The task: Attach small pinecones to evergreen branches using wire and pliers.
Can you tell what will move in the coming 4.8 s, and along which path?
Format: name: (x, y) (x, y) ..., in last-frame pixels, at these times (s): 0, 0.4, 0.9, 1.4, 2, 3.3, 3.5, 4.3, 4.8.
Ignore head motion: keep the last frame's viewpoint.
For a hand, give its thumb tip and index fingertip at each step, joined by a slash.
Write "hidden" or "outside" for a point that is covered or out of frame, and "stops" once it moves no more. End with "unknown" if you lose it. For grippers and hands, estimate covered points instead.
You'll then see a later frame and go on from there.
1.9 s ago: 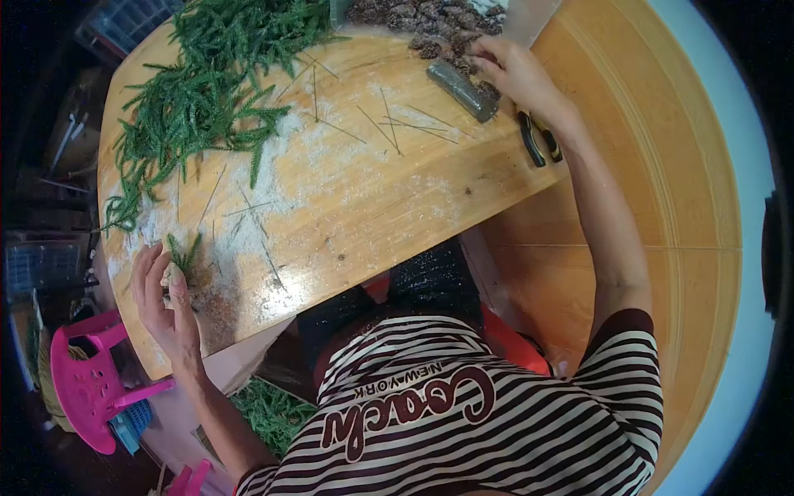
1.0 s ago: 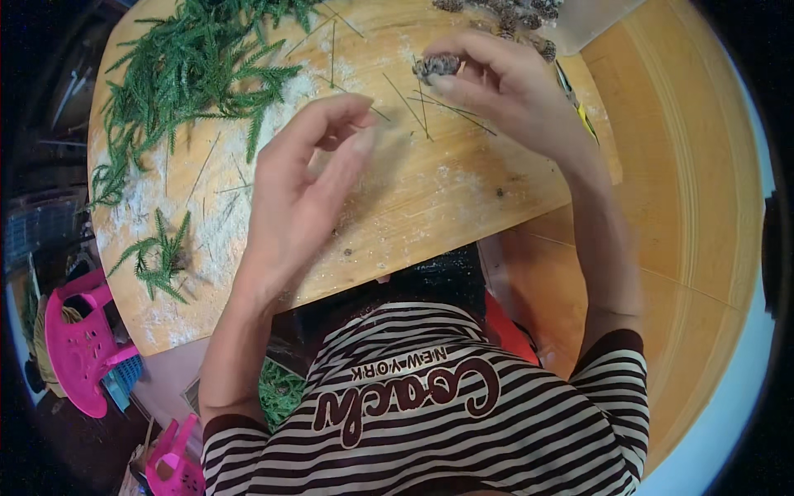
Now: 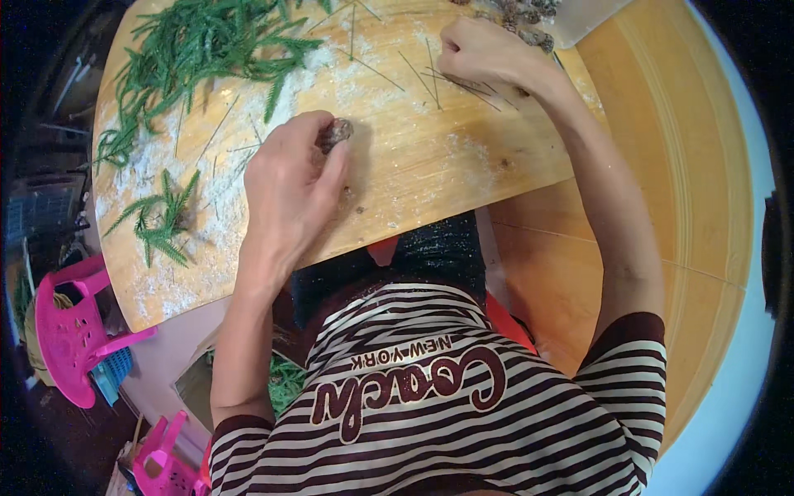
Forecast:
small brown pinecone: (335, 133) (339, 131) (373, 126) (391, 128) hidden (410, 154) (413, 154) (409, 162) (415, 168)
short thin wire: (452, 79) (452, 88) (452, 100) (452, 114) hidden (397, 145) (407, 144) (403, 152) (408, 157)
left hand: (341, 147)/(328, 127) (344, 139)/(331, 122) (377, 138)/(375, 127) (387, 135)/(392, 112) (401, 168)/(394, 135) (411, 167)/(407, 141) (414, 165)/(406, 140) (405, 170)/(401, 159) (412, 178)/(411, 166)
right hand: (450, 53)/(465, 58) (477, 79)/(488, 76) (481, 75)/(496, 77) (462, 125)/(469, 126) (437, 173)/(444, 168) (443, 173)/(440, 172) (439, 178)/(437, 172) (436, 185)/(432, 176) (441, 187)/(438, 174)

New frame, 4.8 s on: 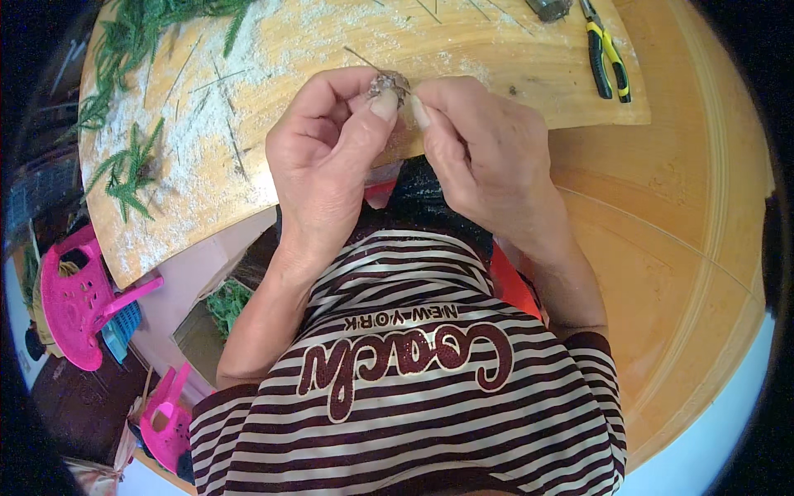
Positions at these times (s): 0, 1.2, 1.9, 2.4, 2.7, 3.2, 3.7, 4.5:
small brown pinecone: (390, 88) (412, 98) (404, 118) (446, 122) (446, 120) (445, 117) (447, 127) (456, 155)
short thin wire: (387, 77) (397, 87) (415, 116) (443, 93) (444, 98) (435, 102) (439, 110) (486, 157)
left hand: (383, 98)/(387, 86) (390, 82)/(413, 72) (365, 80)/(409, 98) (445, 96)/(449, 77) (452, 128)/(450, 92) (448, 132)/(445, 91) (458, 141)/(457, 107) (459, 168)/(471, 137)
right hand: (429, 114)/(422, 97) (436, 121)/(420, 85) (450, 143)/(445, 122) (477, 165)/(470, 143) (488, 156)/(480, 134) (485, 146)/(481, 142) (489, 142)/(485, 147) (504, 123)/(509, 126)

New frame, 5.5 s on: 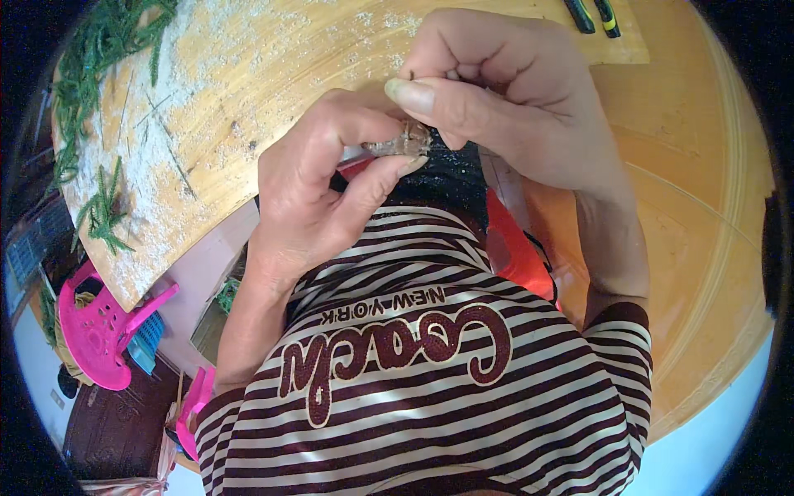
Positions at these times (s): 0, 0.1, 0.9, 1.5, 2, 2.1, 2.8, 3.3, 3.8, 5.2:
small brown pinecone: (407, 141) (410, 147) (401, 144) (402, 143) (379, 127) (385, 124) (393, 125) (385, 101) (398, 103) (321, 100)
short thin wire: (409, 128) (412, 136) (420, 155) (420, 159) (402, 145) (405, 147) (412, 155) (415, 91) (422, 90) (354, 57)
left hand: (411, 162)/(393, 135) (415, 167)/(403, 148) (403, 166)/(385, 143) (405, 165)/(382, 140) (378, 148)/(350, 88) (385, 147)/(376, 76) (393, 136)/(392, 85) (388, 119)/(396, 76) (397, 119)/(405, 86) (328, 122)/(343, 89)
right hand: (409, 103)/(434, 104) (411, 119)/(436, 115) (429, 80)/(467, 100) (408, 85)/(431, 104) (434, 90)/(454, 109) (438, 92)/(458, 111) (454, 107)/(462, 116) (451, 115)/(466, 97) (412, 135)/(436, 73) (416, 86)/(413, 77)

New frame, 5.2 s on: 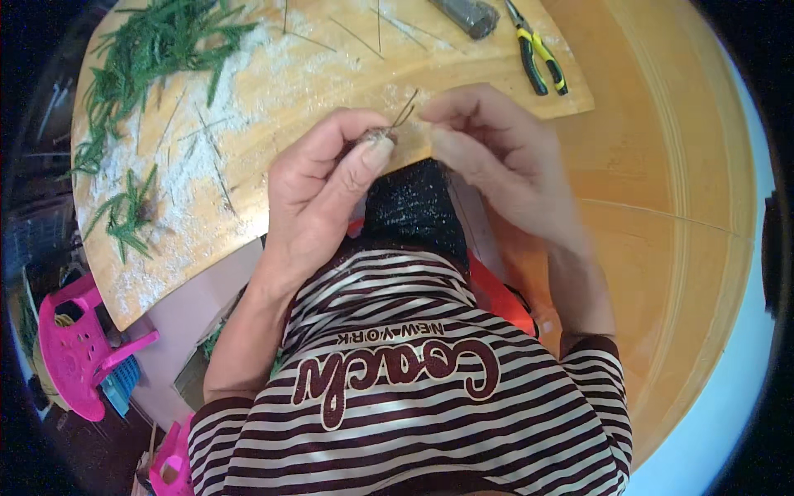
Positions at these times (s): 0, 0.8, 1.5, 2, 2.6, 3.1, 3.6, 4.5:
small brown pinecone: (377, 139) (390, 162) (394, 185) (364, 201) (362, 242) (370, 211) (351, 163) (336, 120)
short thin wire: (402, 114) (402, 120) (387, 156) (378, 180) (381, 231) (390, 189) (370, 150) (353, 115)
left hand: (383, 153)/(389, 135) (381, 160)/(406, 143) (380, 166)/(402, 154) (358, 198)/(380, 197) (354, 243)/(381, 233) (383, 227)/(379, 208) (355, 174)/(349, 159) (334, 133)/(328, 112)
right hand: (441, 134)/(437, 130) (403, 137)/(408, 143) (400, 159)/(413, 167) (389, 182)/(386, 175) (393, 244)/(392, 229) (393, 215)/(413, 209) (404, 158)/(428, 165) (378, 124)/(372, 127)

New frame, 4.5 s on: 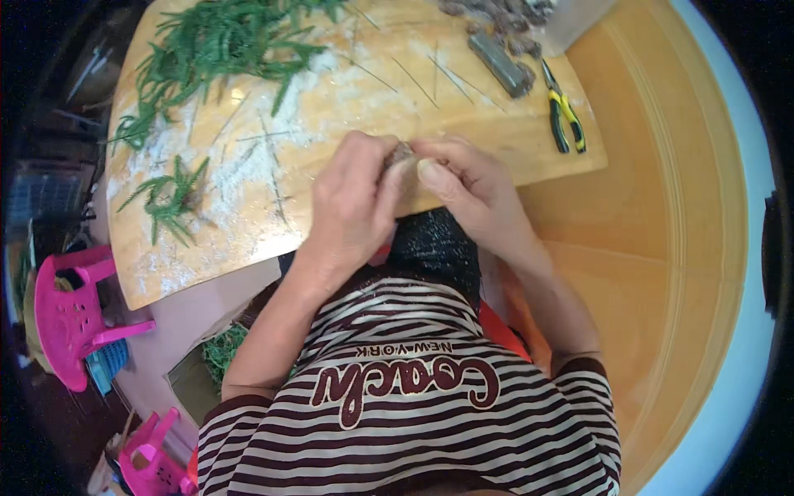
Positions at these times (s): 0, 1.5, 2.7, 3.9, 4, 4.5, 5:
small brown pinecone: (399, 155) (426, 67) (462, 103) (400, 154) stops
short thin wire: (414, 154) (425, 45) hidden (392, 137) (391, 137) (381, 133) (385, 131)
green evergreen sprig: hidden (334, 59) (368, 106) (359, 144) (361, 146) (363, 156) (369, 161)
left hand: (395, 166)/(395, 147) (336, 62)/(358, 55) (349, 101)/(341, 78) (330, 131)/(342, 108) (330, 132)/(344, 111) (344, 150)/(350, 130) (351, 158)/(362, 138)
right hand: (435, 166)/(427, 167) (424, 70)/(405, 62) (463, 108)/(464, 82) (404, 164)/(396, 148) stops

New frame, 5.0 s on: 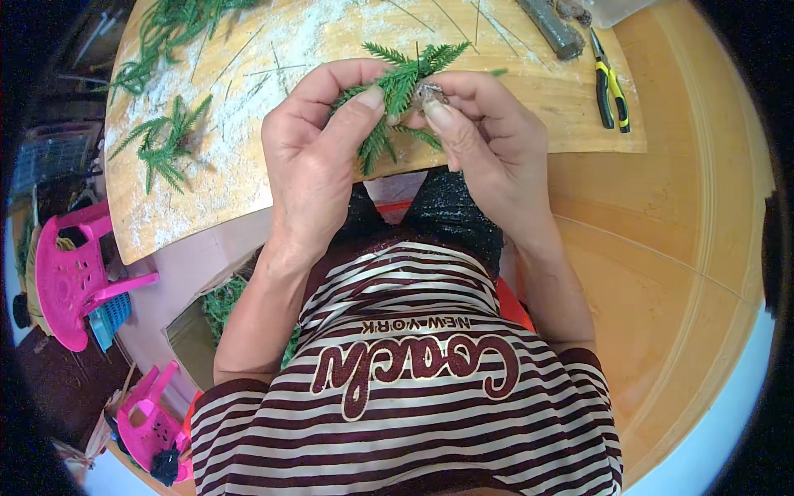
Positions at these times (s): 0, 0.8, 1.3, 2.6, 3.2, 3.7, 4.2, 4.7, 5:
small brown pinecone: (429, 97) (447, 103) (459, 106) (447, 128) (432, 134) (451, 156) (430, 154) (426, 168) (435, 138)
short thin wire: (417, 64) (440, 68) (449, 75) (428, 80) (423, 82) (457, 99) (460, 116) (446, 136) hidden
green evergreen sprig: (396, 94) (420, 96) (431, 96) (435, 107) (441, 108) (473, 136) (450, 151) (445, 154) (411, 113)
left hand: (374, 89)/(389, 69) (393, 101)/(415, 78) (409, 113)/(417, 71) (446, 113)/(433, 96) (434, 108)/(424, 99) (460, 121)/(455, 116) (447, 112)/(451, 117) (442, 145)/(431, 132) (433, 120)/(423, 106)
right hand: (438, 109)/(425, 89) (457, 116)/(451, 83) (462, 120)/(463, 80) (443, 140)/(446, 106) (448, 141)/(447, 112) (469, 98)/(468, 103) (473, 119)/(488, 108) (476, 151)/(474, 124) (471, 123)/(481, 105)

